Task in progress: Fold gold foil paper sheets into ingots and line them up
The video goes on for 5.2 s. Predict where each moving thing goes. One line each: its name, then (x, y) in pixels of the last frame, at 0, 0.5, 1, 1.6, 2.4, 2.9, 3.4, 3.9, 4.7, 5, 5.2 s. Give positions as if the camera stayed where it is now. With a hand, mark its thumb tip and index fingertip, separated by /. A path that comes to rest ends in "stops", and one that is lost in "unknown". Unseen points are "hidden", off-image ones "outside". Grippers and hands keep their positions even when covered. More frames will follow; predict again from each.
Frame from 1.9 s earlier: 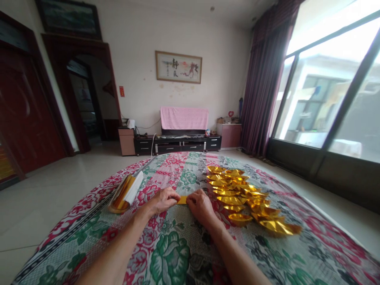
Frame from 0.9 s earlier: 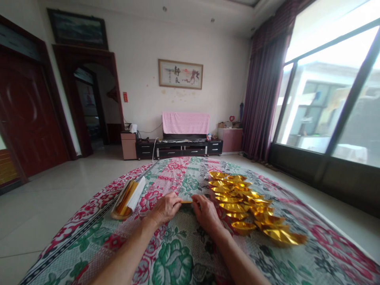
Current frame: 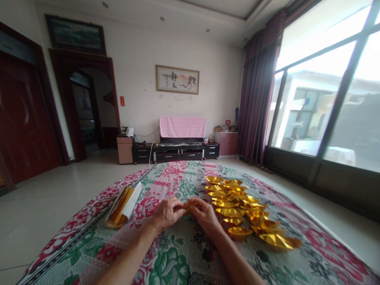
folded gold foil sheet: (186, 207) (186, 212) (186, 213) (186, 213) (183, 218) (183, 217) (185, 212) (183, 213) (184, 206) stops
left hand: (184, 209)/(184, 210) (183, 209)/(184, 216) (185, 209)/(185, 216) (185, 209)/(186, 213) (186, 209)/(186, 215) (185, 214)/(183, 218) (178, 214)/(175, 221) (176, 215)/(177, 219) (178, 208)/(181, 211) (182, 207)/(182, 212) (183, 209)/(183, 212)

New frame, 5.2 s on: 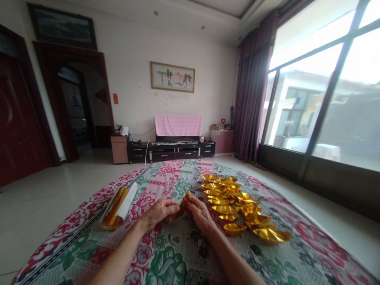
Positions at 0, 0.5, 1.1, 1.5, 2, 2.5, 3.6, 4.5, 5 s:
folded gold foil sheet: (183, 205) (182, 210) (183, 210) (183, 207) (187, 198) (187, 197) (183, 205) (183, 207) (186, 207)
left hand: (179, 208)/(179, 211) (179, 211)/(183, 212) (178, 212)/(184, 213) (180, 206)/(183, 210) (182, 203)/(184, 205) (183, 203)/(185, 204) (181, 204)/(181, 207) stops
right hand: (186, 203)/(183, 205) (186, 203)/(184, 206) (187, 203)/(182, 205) (189, 201)/(183, 200) (184, 201)/(183, 194) (186, 202)/(185, 195) (187, 205)/(183, 205) (185, 206)/(182, 207) (188, 207)/(184, 204)

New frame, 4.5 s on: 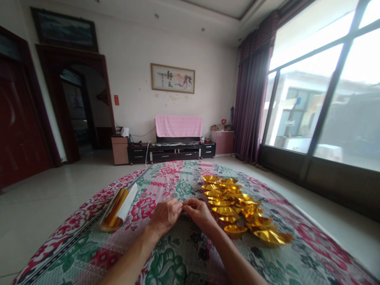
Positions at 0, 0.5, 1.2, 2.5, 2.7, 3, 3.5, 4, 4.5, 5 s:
left hand: (183, 207)/(180, 211) (186, 208)/(182, 211) (174, 202)/(179, 198) (174, 204)/(179, 197) (175, 206)/(180, 197) (174, 206)/(180, 199) stops
right hand: (185, 207)/(182, 208) (188, 208)/(185, 206) (190, 203)/(187, 199) (191, 204)/(186, 199) stops

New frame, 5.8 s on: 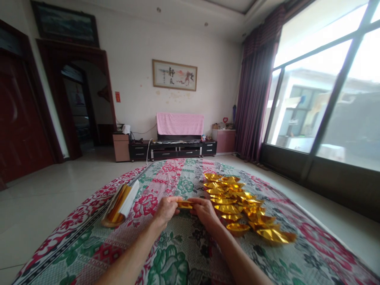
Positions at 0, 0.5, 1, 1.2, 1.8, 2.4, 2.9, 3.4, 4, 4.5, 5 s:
right hand: (192, 205)/(186, 200) (192, 205)/(186, 200) (191, 203)/(186, 199) (191, 204)/(186, 200) (190, 202)/(186, 198) (191, 206)/(186, 199) (190, 203)/(186, 199) (190, 199)/(186, 198) (189, 201)/(187, 192) (189, 199)/(188, 191) (192, 205)/(186, 202)

